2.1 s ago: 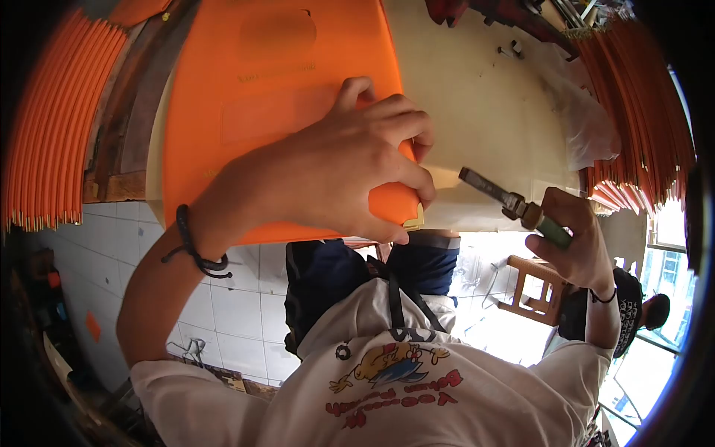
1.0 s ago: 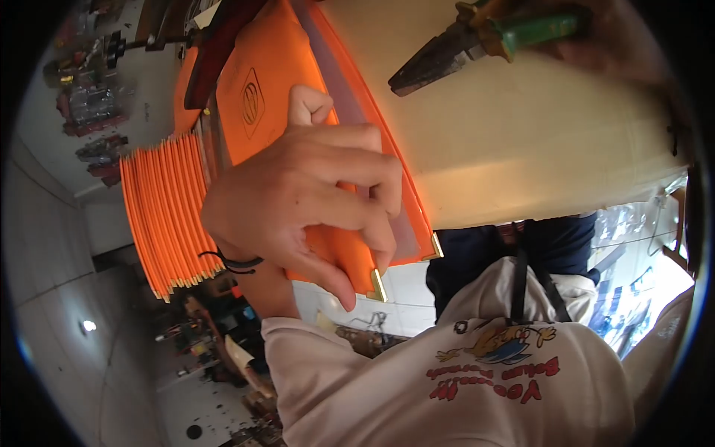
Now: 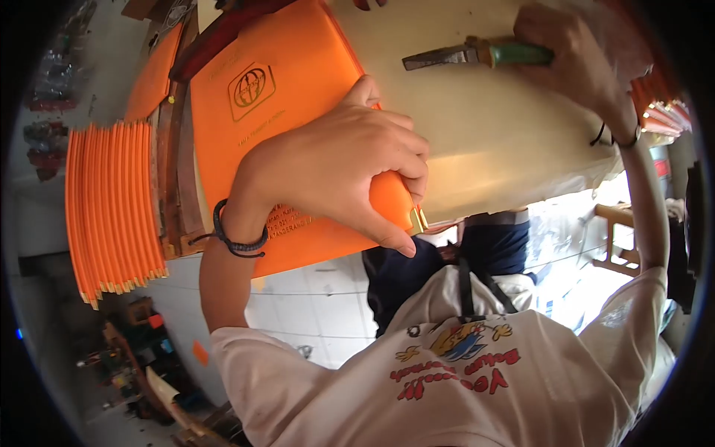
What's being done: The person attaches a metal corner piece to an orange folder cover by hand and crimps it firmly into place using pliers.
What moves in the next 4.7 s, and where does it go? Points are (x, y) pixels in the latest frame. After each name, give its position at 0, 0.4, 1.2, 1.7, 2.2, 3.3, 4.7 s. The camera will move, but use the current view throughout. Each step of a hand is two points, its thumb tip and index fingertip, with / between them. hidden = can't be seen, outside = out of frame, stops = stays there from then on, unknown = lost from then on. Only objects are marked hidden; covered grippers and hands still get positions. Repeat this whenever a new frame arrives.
orange folder cover with gold print: (296, 140) (283, 160) (287, 166) (289, 169) (289, 169) (288, 166) (286, 175)
green and yellow handled pliers: (475, 53) (515, 85) (550, 179) (523, 198) (522, 197) (519, 202) (519, 208)
left hand: (398, 251)/(393, 201) (398, 249)/(410, 191) (400, 246)/(404, 193) (394, 255)/(401, 206) (395, 253)/(405, 207) (389, 252)/(416, 203) (380, 261)/(405, 215)
right hand: (519, 66)/(537, 51) (541, 106)/(571, 102) (569, 215)/(556, 185) (547, 227)/(537, 189) (545, 226)/(531, 186) (558, 235)/(508, 191) (552, 241)/(519, 207)

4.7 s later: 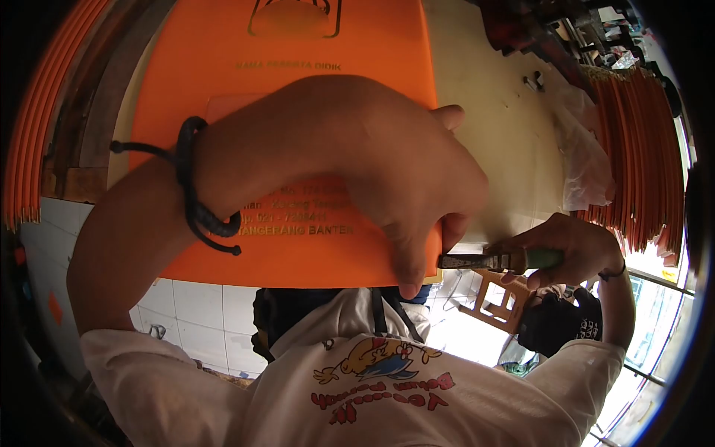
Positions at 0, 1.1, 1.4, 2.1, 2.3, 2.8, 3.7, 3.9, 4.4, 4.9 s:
orange folder cover with gold print: (288, 132) (286, 130) (285, 130) (288, 128) (295, 122) (310, 110) (358, 117) (364, 111) (339, 112) (350, 133)
green and yellow handled pliers: (500, 260) (496, 259) (497, 257) (493, 257) (497, 252) (494, 261) (402, 298) (409, 305) (425, 328) (457, 305)
left hand: (402, 285)/(417, 239) (395, 291)/(414, 244) (398, 288)/(414, 244) (397, 283)/(417, 237) (405, 285)/(417, 233) (411, 286)/(422, 235) (421, 273)/(431, 244) (406, 269)/(449, 237) (326, 270)/(372, 181) (393, 230)/(412, 147)
right hand: (523, 291)/(498, 259) (518, 284)/(496, 252) (518, 276)/(504, 244) (512, 269)/(504, 255) (515, 269)/(512, 246) (521, 285)/(525, 277) (414, 319)/(410, 322) (415, 329)/(413, 328) (427, 358)/(412, 347) (452, 347)/(436, 315)

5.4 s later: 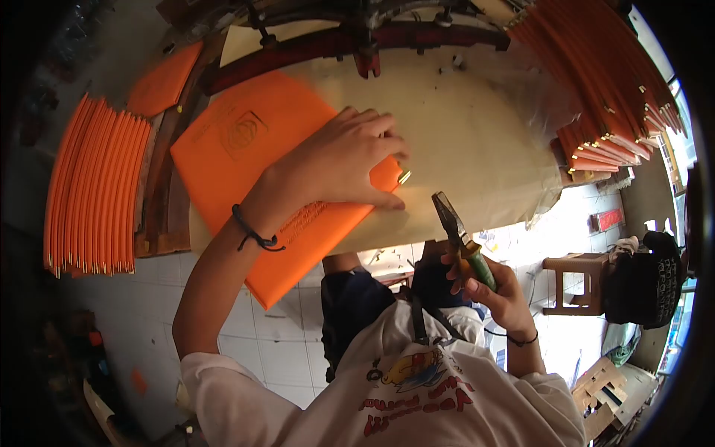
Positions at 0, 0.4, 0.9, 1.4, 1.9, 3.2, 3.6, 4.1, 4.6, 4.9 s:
green and yellow handled pliers: (463, 240) (472, 223) (476, 203) (460, 174) (461, 177) (454, 181) (458, 182) (450, 180) (461, 181) (459, 180)
left hand: (392, 201)/(396, 158) (395, 193)/(395, 167) (393, 188)/(395, 164) (387, 167)/(390, 143) (393, 167)/(396, 145) (389, 163)/(393, 146) stops
right hand: (464, 284)/(450, 262) (469, 259)/(472, 252) (483, 230)/(493, 237) (473, 195)/(481, 183) (468, 201)/(480, 197) (464, 215)/(463, 193) (470, 217)/(465, 198) (459, 213)/(460, 205) (471, 217)/(473, 189) (463, 211)/(472, 189)

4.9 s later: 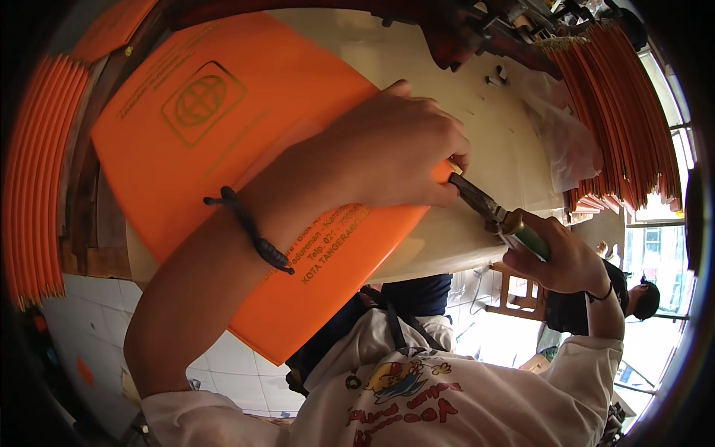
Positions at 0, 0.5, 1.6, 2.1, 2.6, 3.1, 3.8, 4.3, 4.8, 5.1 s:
orange folder cover with gold print: (266, 173) (262, 176) (289, 163) (291, 164) (288, 162) (287, 159) (267, 168) (268, 166) (276, 171) (275, 176)
green and yellow handled pliers: (502, 220) (501, 221) (495, 223) (493, 222) (498, 224) (501, 219) (497, 213) (502, 221) (512, 164) (499, 132)
right hand: (507, 261)/(508, 230) (503, 251)/(508, 233) (513, 262)/(507, 256) (507, 263)/(511, 269) (510, 270)/(501, 269) (517, 259)/(513, 266) (509, 253)/(520, 263) (517, 271)/(497, 264) (523, 203)/(524, 195) (503, 173)/(504, 151)

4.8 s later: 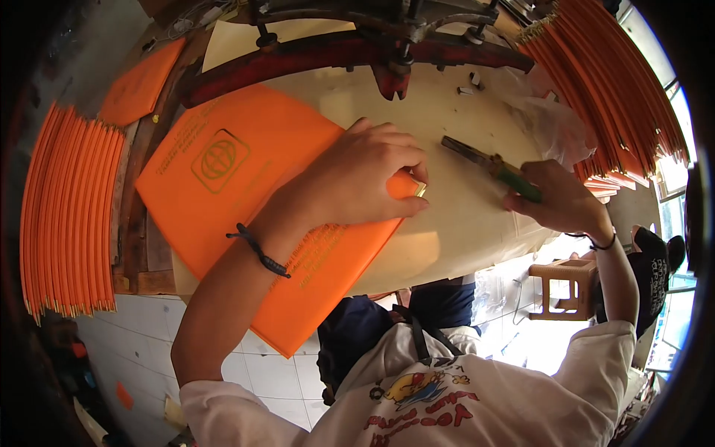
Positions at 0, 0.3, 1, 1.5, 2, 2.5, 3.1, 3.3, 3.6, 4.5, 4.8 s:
orange folder cover with gold print: (273, 207) (266, 206) (262, 204) (227, 210) (237, 182) (241, 177) (242, 184) stops
green and yellow handled pliers: (492, 165) (466, 137) (469, 135) (473, 133) (476, 131) (472, 139) stops
left hand: (419, 204)/(410, 182) (420, 203)/(412, 183) (416, 275)/(413, 262) (321, 355)/(322, 340) (348, 310)/(339, 282) (342, 295)/(342, 269) (342, 297)/(346, 268) (336, 290)/(347, 264) (333, 292)/(347, 275) (341, 293)/(349, 271) (346, 293)/(352, 271)
right hand: (507, 200)/(513, 193) (481, 176)/(481, 155) (485, 175)/(493, 162) (483, 173)/(494, 163) (481, 171)/(500, 157) (477, 176)/(498, 162) (361, 185)/(358, 170) (365, 186)/(361, 173) (367, 186)/(362, 176) (546, 160)/(542, 145) (575, 172)/(576, 157)

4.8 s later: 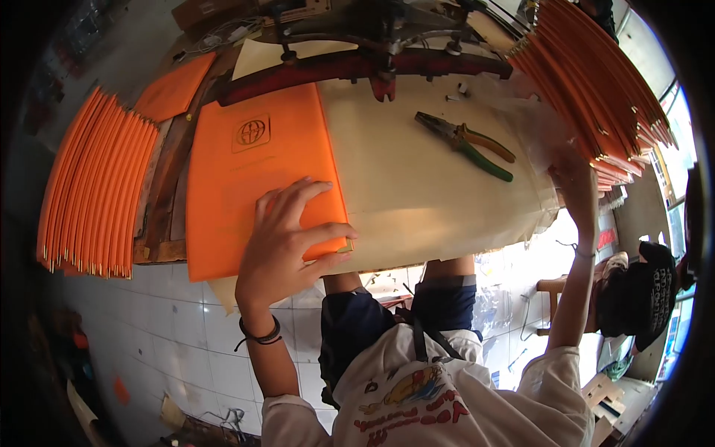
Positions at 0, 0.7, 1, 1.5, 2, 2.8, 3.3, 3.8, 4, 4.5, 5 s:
small gold metal corner piece: hidden hidden hidden hidden (386, 176) (355, 248) (356, 249) (363, 253) (361, 248) stops
left hand: (342, 255)/(347, 235) (340, 257)/(347, 235) (341, 256)/(346, 235) (342, 256)/(344, 235) (342, 253)/(348, 229) (334, 246)/(340, 208) (335, 251)/(342, 216) (332, 249)/(342, 215) (334, 250)/(342, 215) stops
right hand: (559, 163)/(559, 150) (535, 145)/(531, 135) (538, 146)/(535, 134) (542, 186)/(542, 173) (402, 173)/(389, 170) (371, 268)/(361, 254) (364, 263)/(357, 254) (357, 267)/(364, 256) (357, 261)/(365, 255) (351, 258)/(362, 253) (349, 261)/(358, 254)

